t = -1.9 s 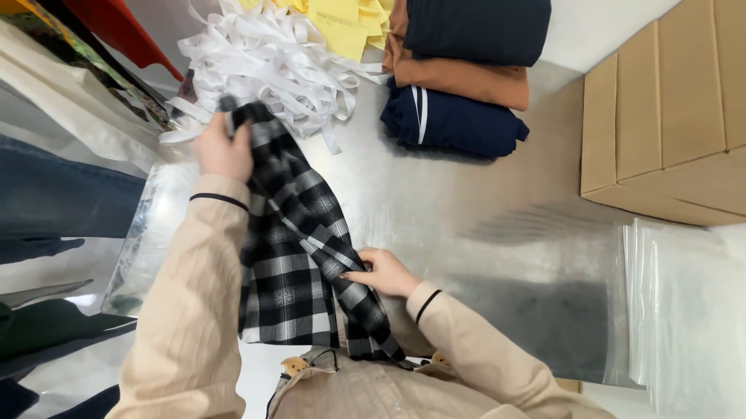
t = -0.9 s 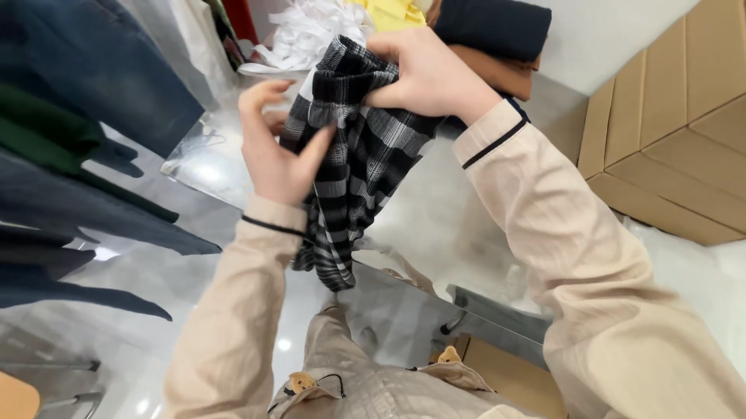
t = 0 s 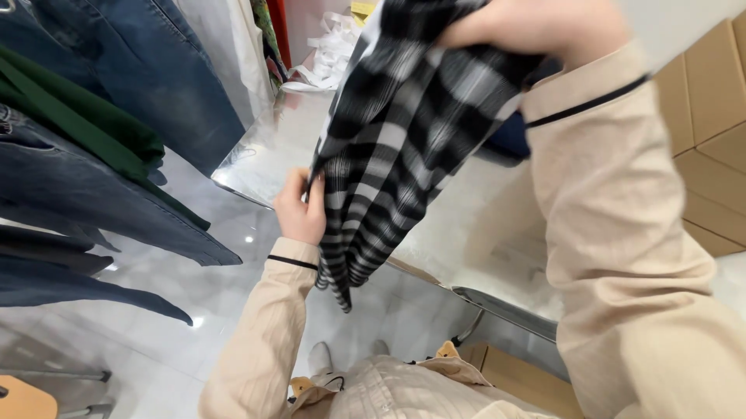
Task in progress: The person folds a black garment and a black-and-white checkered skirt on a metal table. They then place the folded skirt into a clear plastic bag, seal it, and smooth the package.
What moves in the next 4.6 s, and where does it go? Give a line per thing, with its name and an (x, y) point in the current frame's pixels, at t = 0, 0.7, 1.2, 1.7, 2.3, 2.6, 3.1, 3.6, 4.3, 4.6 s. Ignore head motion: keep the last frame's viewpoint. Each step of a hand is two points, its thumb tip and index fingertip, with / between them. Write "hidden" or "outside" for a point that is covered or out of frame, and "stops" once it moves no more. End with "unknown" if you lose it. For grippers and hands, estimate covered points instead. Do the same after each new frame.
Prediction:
black-and-white checkered skirt: (390, 151) (422, 138) (471, 150) (473, 183) (474, 176) (472, 180) (420, 202) (435, 182) (493, 167) (493, 170)
left hand: (318, 175)/(312, 186) (318, 216)/(308, 223) (327, 113)/(316, 123) (426, 140)/(427, 113) (355, 130)/(333, 117) (339, 133)/(330, 138) (332, 133)/(309, 111) (521, 223)/(531, 202) (581, 212)/(594, 208) (592, 226)/(622, 239)

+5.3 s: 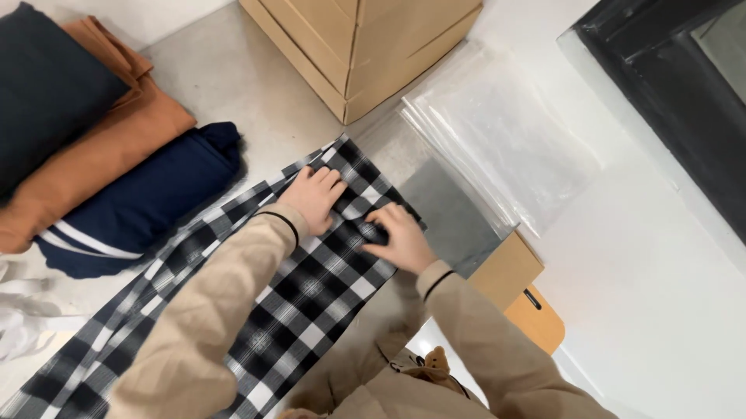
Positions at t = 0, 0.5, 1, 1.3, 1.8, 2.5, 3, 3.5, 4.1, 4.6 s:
black-and-white checkered skirt: (291, 279) (326, 269) (275, 301) (282, 295) (282, 294) (268, 310) (275, 314) (282, 307) (254, 320) (259, 320)
left hand: (327, 213)/(340, 186) (348, 177)/(380, 161) (310, 219)/(326, 187) (313, 196)/(332, 180) (330, 188)/(327, 192) (282, 215)/(316, 197) (277, 229)/(284, 213) (293, 221)/(322, 205) (250, 265)/(254, 239) (260, 243)/(282, 227)
right hand: (365, 244)/(371, 218) (370, 220)/(389, 202) (353, 251)/(355, 229) (362, 237)/(378, 211) (344, 250)/(350, 227) (316, 277)/(335, 251) (331, 286)/(335, 257) (335, 272)/(347, 240) (302, 320)/(296, 281) (305, 309)/(317, 278)

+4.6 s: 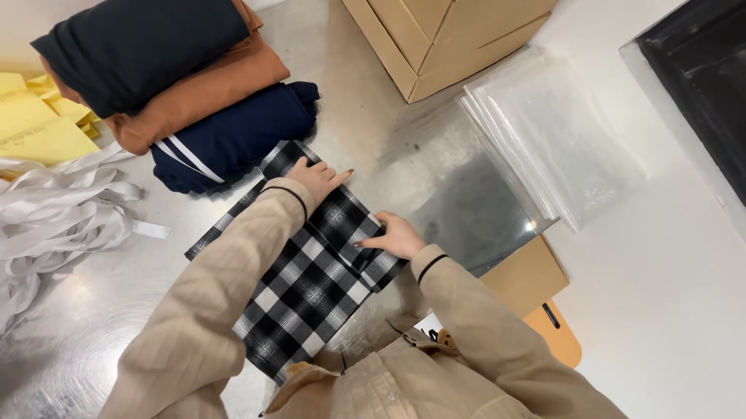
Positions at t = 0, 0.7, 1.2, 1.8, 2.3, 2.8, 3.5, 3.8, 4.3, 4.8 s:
black-and-white checkered skirt: (315, 250) (315, 256) (324, 258) (328, 249) (332, 251) (340, 268) (345, 271) (327, 245) (312, 228) (230, 112)
left hand: (325, 185)/(347, 173) (277, 258)/(284, 234) (295, 220)/(314, 202) (301, 302)/(286, 282) (306, 296)/(287, 256) (304, 317)/(303, 303) (323, 330)/(305, 275) (295, 296)/(283, 261) (271, 282)/(253, 247) (125, 159)/(86, 114)
right hand: (357, 246)/(369, 225) (343, 280)/(346, 255) (346, 271)/(354, 238) (356, 283)/(350, 257) (356, 283)/(337, 240) (366, 293)/(358, 273) (362, 308)/(335, 271) (344, 279)/(315, 249) (326, 256)/(302, 218) (221, 108)/(171, 57)

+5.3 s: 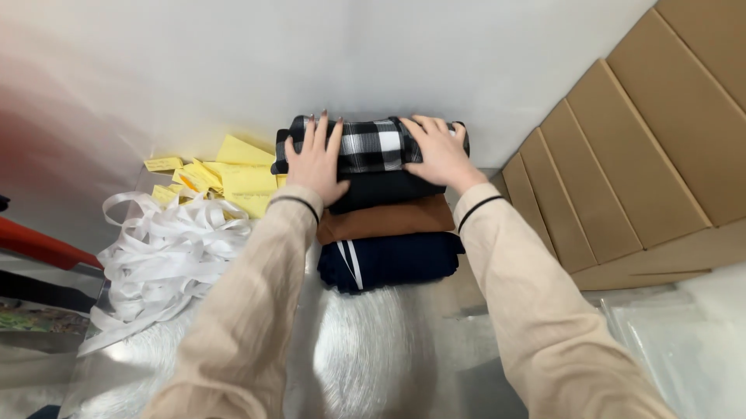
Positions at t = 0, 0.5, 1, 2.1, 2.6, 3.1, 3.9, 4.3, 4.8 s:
black-and-white checkered skirt: (371, 144) (372, 148) (398, 141) stops
clear plastic bag: (682, 355) (682, 355) (682, 355) (682, 355) (683, 396) (641, 367) (362, 410) outside outside
left hand: (348, 181)/(341, 123) (376, 192)/(359, 147) (402, 343)/(380, 312) outside/(542, 398) outside/(557, 394) (530, 404)/(528, 384) outside outside outside
right hand: (407, 168)/(402, 122) (383, 177)/(392, 135) (421, 345)/(441, 311) outside outside outside outside outside outside

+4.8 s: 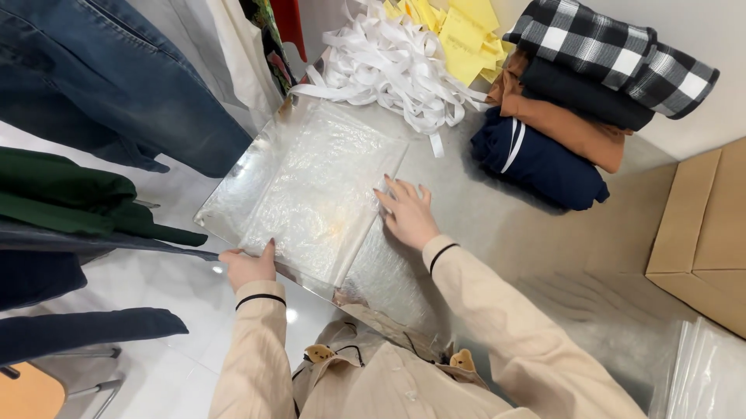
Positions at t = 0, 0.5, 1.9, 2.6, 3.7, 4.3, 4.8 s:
clear plastic bag: (321, 196) (323, 195) (384, 212) (376, 208) (386, 208) (382, 205) (382, 197)
left hand: (274, 242)/(241, 254) (265, 237)/(252, 242) (371, 234)/(367, 202) (478, 261)/(462, 252) (450, 208)/(443, 216) (471, 220)/(466, 226) (470, 215)/(463, 220)
right hand: (387, 215)/(374, 197) (374, 224)/(370, 206) (479, 274)/(499, 255) (476, 272)/(485, 255) (492, 262)/(492, 252) (475, 241)/(494, 201) (469, 241)/(480, 209)

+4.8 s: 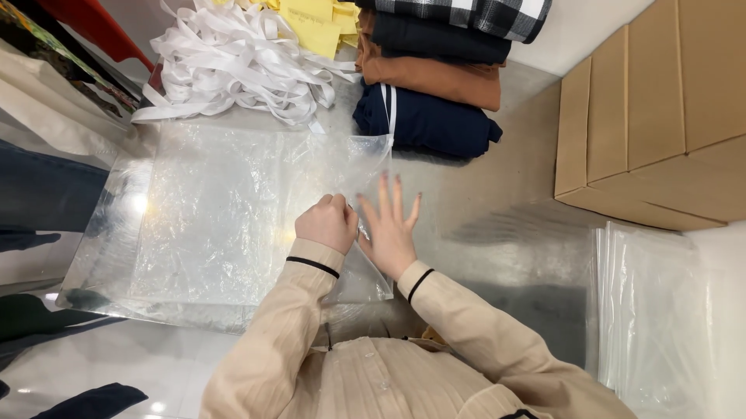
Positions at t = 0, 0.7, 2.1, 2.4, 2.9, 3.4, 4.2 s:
black-and-white checkered skirt: (455, 14) (455, 14) (455, 14) (455, 14) outside outside (456, 4)
clear plastic bag: (256, 215) (215, 209) (211, 210) (207, 207) (202, 210) (206, 204) (209, 203)
left hand: (346, 209)/(341, 217) (356, 214)/(351, 217) (345, 210)/(338, 212) (346, 202)/(340, 211) (350, 198)/(346, 208) stops
right hand: (360, 233)/(358, 198) (308, 221)/(281, 206) (320, 214)/(305, 194) (369, 196)/(362, 186) outside (417, 3)/outside (458, 35)/outside

